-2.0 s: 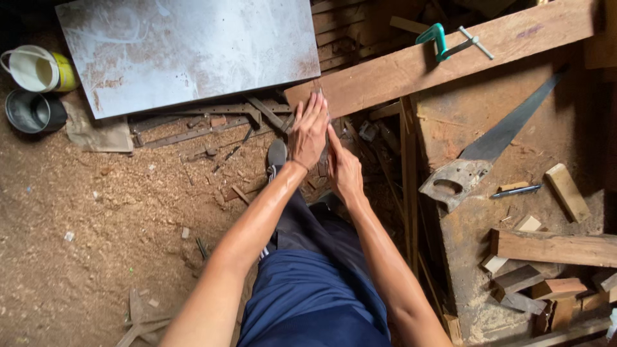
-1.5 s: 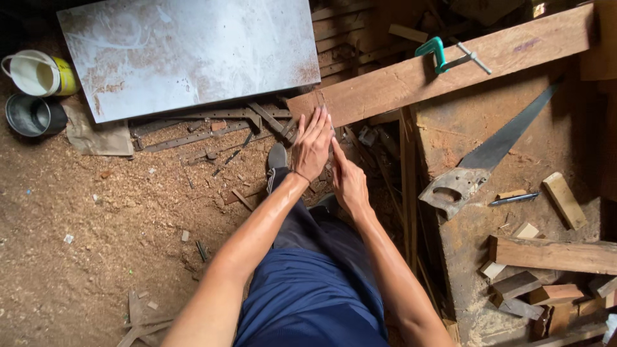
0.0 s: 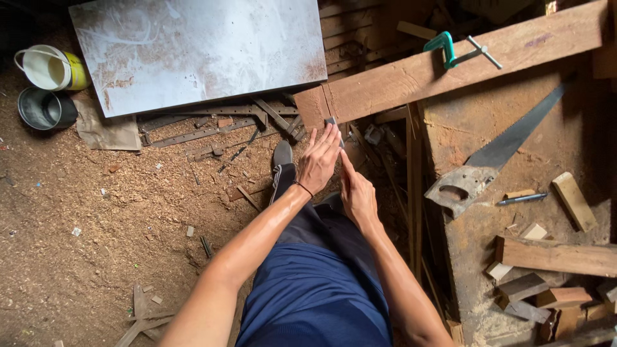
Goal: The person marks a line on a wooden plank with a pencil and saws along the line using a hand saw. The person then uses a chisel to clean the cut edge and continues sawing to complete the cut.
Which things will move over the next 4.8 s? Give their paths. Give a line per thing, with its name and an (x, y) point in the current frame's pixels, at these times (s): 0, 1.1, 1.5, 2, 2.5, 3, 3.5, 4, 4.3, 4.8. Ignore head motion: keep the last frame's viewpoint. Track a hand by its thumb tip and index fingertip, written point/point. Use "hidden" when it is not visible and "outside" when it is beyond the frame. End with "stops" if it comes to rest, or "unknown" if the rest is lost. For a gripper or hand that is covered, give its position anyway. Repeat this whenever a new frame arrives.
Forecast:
chisel with yellow handle: (340, 146) (339, 144) (341, 146) (342, 139) (343, 139) (341, 142) (340, 141) (344, 142) (342, 133) (341, 139)
left hand: (337, 143)/(339, 128) (338, 141)/(339, 123) (338, 141)/(339, 124) (339, 135)/(341, 120) (341, 132)/(342, 116) (338, 134)/(341, 118) (337, 139)/(339, 123) (343, 139)/(345, 126) (340, 129)/(342, 124) (338, 132)/(342, 128)
right hand: (341, 173)/(344, 148) (340, 169)/(343, 145) (342, 173)/(344, 149) (342, 167)/(345, 139) (342, 165)/(345, 142) (341, 168)/(343, 143) (340, 165)/(342, 141) (344, 169)/(348, 145) (342, 159)/(345, 134) (340, 165)/(343, 139)

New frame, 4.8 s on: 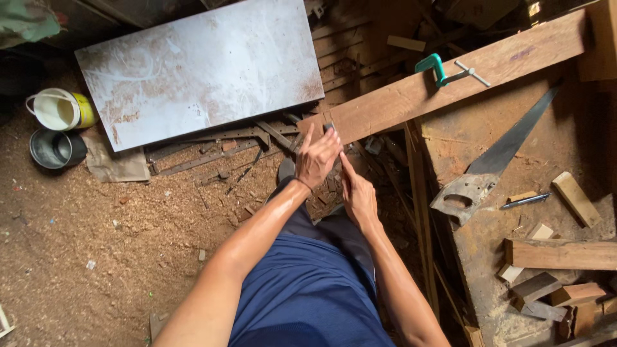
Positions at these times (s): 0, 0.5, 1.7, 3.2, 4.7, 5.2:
chisel with yellow handle: (341, 151) (349, 153) (351, 163) (351, 166) (352, 158) (431, 183)
left hand: (338, 145)/(341, 141) (347, 151)/(347, 144) (350, 162)/(350, 154) (349, 161)/(348, 153) (349, 150)/(349, 139) (371, 161)/(373, 155)
right hand: (343, 176)/(343, 151) (352, 181)/(353, 156) (354, 194)/(357, 169) (354, 192)/(354, 169) (354, 185)/(356, 161) (418, 199)/(432, 190)

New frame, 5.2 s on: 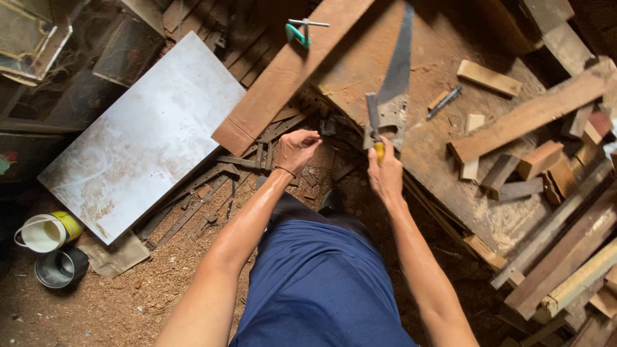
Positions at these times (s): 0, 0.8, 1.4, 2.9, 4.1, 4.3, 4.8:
chisel with yellow handle: (376, 131) (311, 132) (316, 135) (317, 133) (318, 134) (305, 120) (301, 111)
left hand: (319, 139)/(318, 133) (314, 148)/(303, 124) (319, 154)/(310, 128) (317, 142)/(303, 115) (321, 151)/(308, 123) (309, 130)/(294, 103) (303, 126)/(290, 98)
right hand: (372, 150)/(381, 137) (321, 149)/(314, 128) (328, 156)/(322, 134) (331, 154)/(322, 133) (327, 150)/(318, 129) (315, 134)/(306, 114) (312, 125)/(305, 104)

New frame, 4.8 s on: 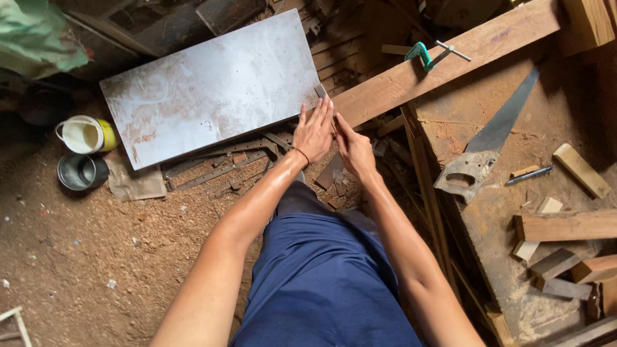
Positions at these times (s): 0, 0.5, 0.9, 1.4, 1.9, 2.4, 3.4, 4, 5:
chisel with yellow handle: (334, 117) (413, 160) (493, 176) (498, 160) (534, 208) stops
hand saw with wooden handle: (490, 138) (490, 138) (486, 139) (513, 135) (571, 91) (359, 127) (375, 192) (369, 188) (371, 206)
left hand: (330, 132)/(328, 101) (392, 175)/(408, 148) (423, 174)/(405, 166) (456, 170)/(438, 174) (470, 151)/(478, 151) (356, 173)/(368, 173) (389, 217)/(392, 206) (344, 187)/(337, 197) (330, 180)/(313, 145)
right hand: (337, 133)/(339, 111) (414, 180)/(416, 178) (487, 187)/(490, 188) (500, 169)/(504, 171) (526, 173)/(513, 157) (363, 167)/(362, 180) (372, 203)/(370, 207) (382, 218)/(383, 220) (377, 240)/(377, 242)

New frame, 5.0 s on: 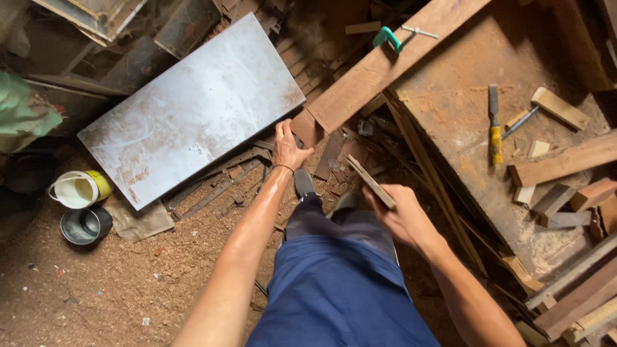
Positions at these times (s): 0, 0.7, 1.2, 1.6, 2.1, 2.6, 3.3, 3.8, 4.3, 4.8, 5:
hand saw with wooden handle: (347, 157) (320, 122) (322, 118) (325, 122) (318, 113) (322, 127) (362, 175) (358, 173) (357, 172) (359, 175) (322, 133)
left hand: (314, 150)/(288, 120) (309, 146)/(283, 114) (321, 153)/(299, 124) (325, 151)/(302, 127) (323, 151)/(298, 123) (312, 150)/(289, 117) stops
right hand: (364, 190)/(366, 193) (333, 149)/(333, 154) (334, 150)/(337, 152) (342, 155)/(343, 152) (342, 158)/(339, 156) (341, 173)/(342, 179) (399, 232)/(397, 227) (392, 226)/(387, 214) (394, 220)/(390, 210) (392, 229)/(390, 219) (359, 190)/(358, 185)

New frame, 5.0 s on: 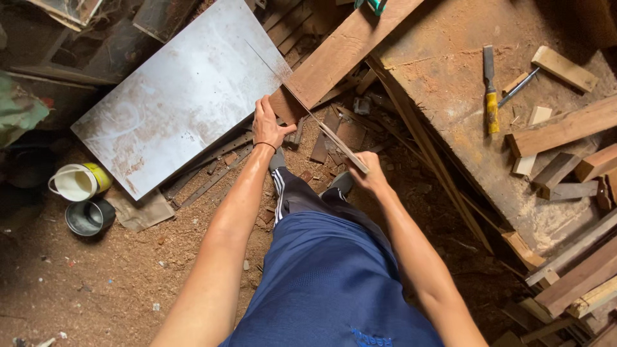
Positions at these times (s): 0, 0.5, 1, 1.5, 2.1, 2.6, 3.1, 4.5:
hand saw with wooden handle: (308, 112) (318, 119) (324, 124) (324, 125) (307, 111) (294, 103) (291, 100) (310, 136)
left hand: (296, 128)/(266, 96) (299, 129)/(269, 99) (301, 130)/(272, 100) (296, 129)/(269, 97) (298, 129)/(268, 98) (288, 125)/(262, 95) (287, 127)/(263, 98) (277, 123)/(248, 91)
right hand: (351, 168)/(350, 163) (357, 167)/(359, 160) (361, 172)/(365, 170) (356, 168)/(362, 170) (332, 134)/(340, 142) (320, 136)/(330, 147) (307, 120)/(318, 132) (347, 179)/(350, 195)

